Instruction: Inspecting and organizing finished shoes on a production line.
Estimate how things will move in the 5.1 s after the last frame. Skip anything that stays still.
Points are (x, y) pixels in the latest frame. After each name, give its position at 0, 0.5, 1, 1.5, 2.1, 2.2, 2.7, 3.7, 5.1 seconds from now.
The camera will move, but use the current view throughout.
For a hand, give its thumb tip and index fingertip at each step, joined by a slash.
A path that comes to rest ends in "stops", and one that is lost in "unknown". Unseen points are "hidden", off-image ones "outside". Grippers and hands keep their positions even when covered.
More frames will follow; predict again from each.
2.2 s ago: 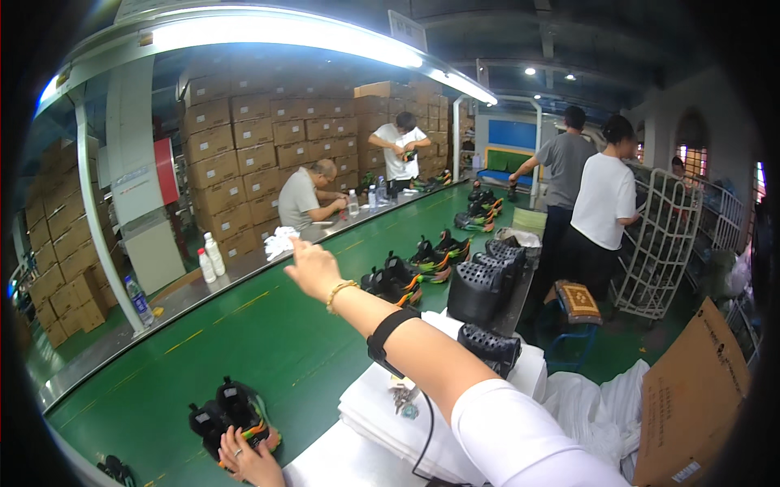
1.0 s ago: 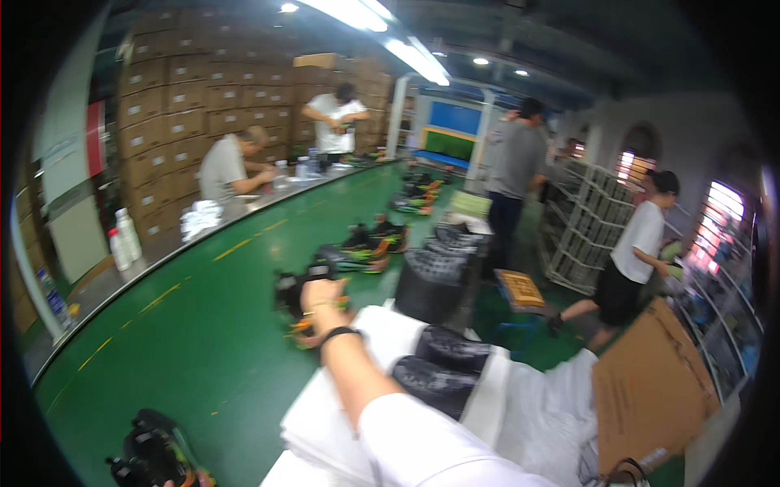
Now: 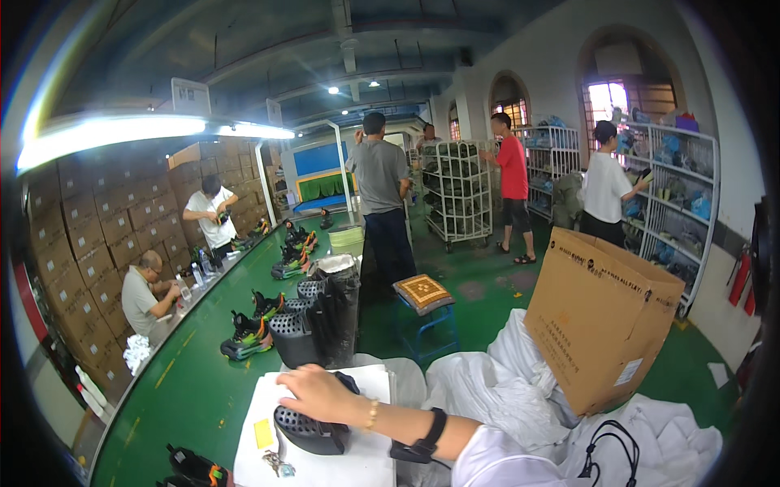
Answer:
pair of black sneakers with orange-green soles: (195, 469) (195, 469) (195, 469) (195, 469) (195, 469) (195, 469) outside outside hidden
black perforated shoe insert: (310, 426) (326, 418) (322, 420) (324, 419) (286, 407) (261, 438) hidden hidden hidden
left hand: outside (199, 479)/(195, 475) (201, 485)/(197, 481) (200, 486)/(198, 482) outside outside outside outside outside
right hand: (287, 401)/(286, 384) (325, 425)/(331, 403) (327, 431)/(333, 407) (328, 426)/(333, 400) (304, 421)/(318, 399) (280, 447)/(292, 425) outside/(194, 484) outside (322, 383)/(321, 360)

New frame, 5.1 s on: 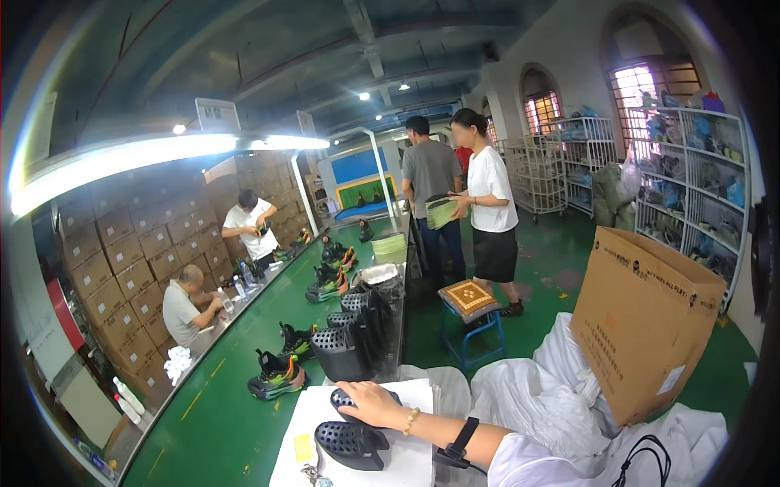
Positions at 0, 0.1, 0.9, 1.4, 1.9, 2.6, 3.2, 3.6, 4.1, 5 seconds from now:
black perforated shoe insert: (356, 401) (354, 403) (360, 404) (363, 404) (290, 405) outside hidden hidden hidden hidden
right hand: (341, 406)/(339, 383) (343, 405)/(340, 382) (375, 421)/(375, 393) (378, 418)/(375, 387) (313, 430)/(313, 393) outside outside outside outside outside

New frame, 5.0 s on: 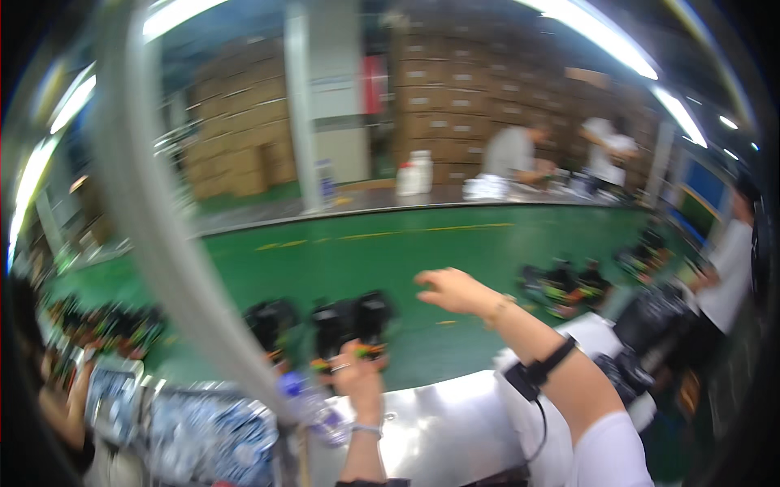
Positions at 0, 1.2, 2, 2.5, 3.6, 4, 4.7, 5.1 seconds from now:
pair of black sneakers with orange-green soles: (351, 331) (309, 334) stops
pair of black sneakers with orange-green soles: (563, 289) (529, 291) (463, 326) (463, 324) (435, 331) (439, 331) stops
black perforated shoe insert: (606, 375) (606, 375) (606, 375) (606, 375) (597, 389) (598, 387) (545, 341) (459, 319)
left hand: (367, 361)/(358, 345) (409, 379)/(400, 387) (410, 374)/(407, 375) (408, 366)/(410, 359) (429, 345)/(425, 344) (432, 356)/(428, 356) (428, 329)/(425, 323) (427, 368)/(408, 351)
right hand: (421, 296)/(421, 285) (535, 289)/(547, 283) (467, 336)/(476, 331) (620, 397)/(634, 376) (596, 410)/(619, 390) (600, 407)/(619, 398) (556, 362)/(571, 360) (463, 334)/(488, 333)

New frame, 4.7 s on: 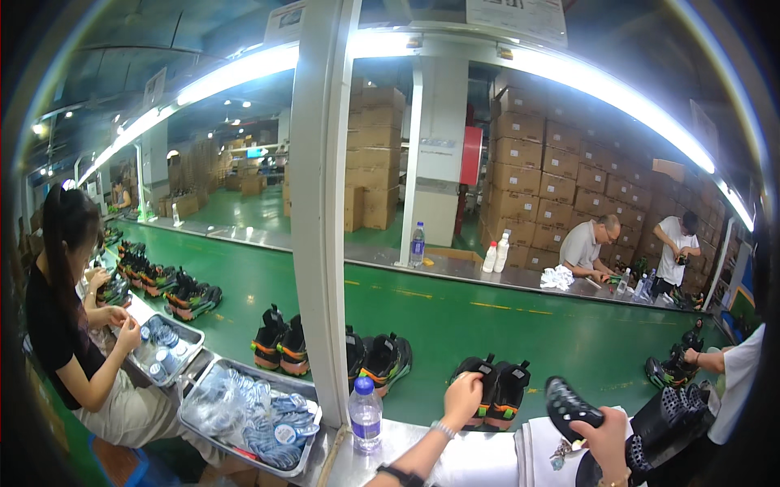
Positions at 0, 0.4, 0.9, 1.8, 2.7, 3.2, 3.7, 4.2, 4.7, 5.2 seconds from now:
pair of black sneakers with orange-green soles: (490, 392) (486, 393) (483, 388) (476, 387) (462, 386) (488, 381) (473, 381) (468, 379) (462, 376) (456, 373)
black perforated shoe insert: (570, 409) (506, 380) hidden hidden hidden hidden hidden hidden hidden hidden
black perforated shoe insert: (637, 453) (637, 453) (637, 453) (637, 453) (633, 457) (628, 457) (627, 457) (624, 454) (632, 419) hidden
left hand: (479, 384)/(478, 379) (467, 418)/(456, 400) (472, 419)/(462, 402) (464, 422)/(461, 404) (446, 378)/(444, 374) (487, 373)/(476, 374) (472, 392)/(465, 396) (523, 423)/(519, 425) (484, 401)/(484, 401) (466, 416)/(459, 396)
right hand: (573, 426)/(587, 428) (506, 391)/(526, 396) (470, 393)/(485, 389) (462, 385)/(468, 381) (643, 449)/(655, 440) (624, 472)/(644, 455) (626, 469)/(642, 456) (619, 473)/(642, 457) (634, 441)/(645, 431) (471, 380)/(478, 374)

